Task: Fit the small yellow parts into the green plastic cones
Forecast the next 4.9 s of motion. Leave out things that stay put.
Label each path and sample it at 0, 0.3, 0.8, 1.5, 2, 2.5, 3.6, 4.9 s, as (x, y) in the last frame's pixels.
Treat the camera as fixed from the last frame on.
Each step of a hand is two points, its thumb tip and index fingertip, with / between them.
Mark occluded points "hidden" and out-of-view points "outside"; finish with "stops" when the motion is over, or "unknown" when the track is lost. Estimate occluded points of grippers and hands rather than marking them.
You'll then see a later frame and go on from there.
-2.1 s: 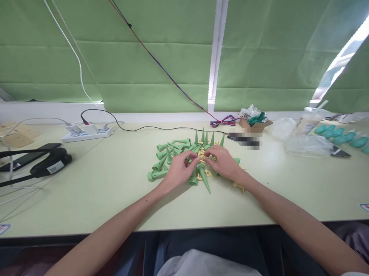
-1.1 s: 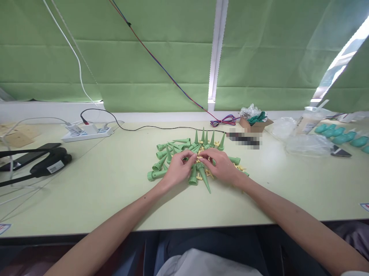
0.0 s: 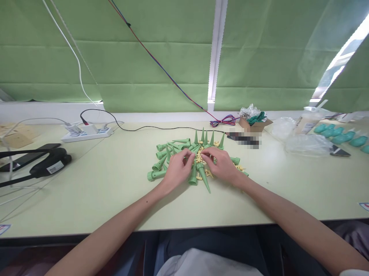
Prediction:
green plastic cone: (193, 176) (195, 178) (194, 174) (191, 159) (189, 150) (185, 148) (189, 150) (192, 149)
left hand: (196, 154)/(194, 162) (199, 165)/(197, 168) (199, 170)/(199, 171) (198, 160)/(196, 157) (192, 152)/(190, 152) (189, 148)/(186, 150) (195, 150)/(192, 155) (199, 154)/(199, 159)

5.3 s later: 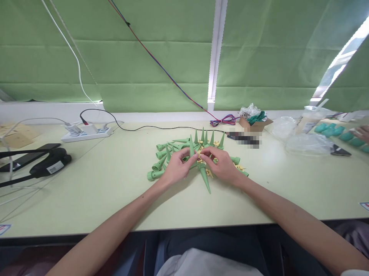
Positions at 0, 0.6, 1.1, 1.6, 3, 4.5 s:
right hand: (202, 155)/(200, 158) (202, 156)/(200, 156) (202, 155)/(202, 160) (203, 153)/(209, 164) (202, 154)/(203, 160) (203, 154)/(208, 164)

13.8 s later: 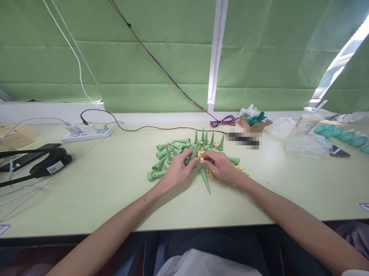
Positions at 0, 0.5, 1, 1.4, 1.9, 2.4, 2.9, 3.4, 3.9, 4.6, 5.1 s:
green plastic cone: (195, 152) (195, 153) (192, 151) (192, 156) (193, 157) (193, 157) (192, 158) stops

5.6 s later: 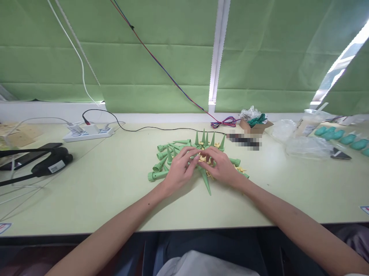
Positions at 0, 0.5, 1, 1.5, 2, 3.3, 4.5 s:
green plastic cone: (193, 159) (195, 161) (195, 162) (195, 163) (195, 164) (195, 165) (195, 168)
left hand: (198, 157)/(203, 153) (201, 160)/(208, 152) (202, 161)/(203, 158) (203, 162)/(204, 161) (203, 163)/(204, 162) (203, 164)/(205, 163) (204, 165)/(205, 165)
right hand: (199, 163)/(199, 158) (202, 164)/(199, 167) (218, 146)/(223, 149) (221, 147)/(224, 150) (220, 147)/(224, 150) (227, 143)/(226, 146) (227, 157)/(228, 155)

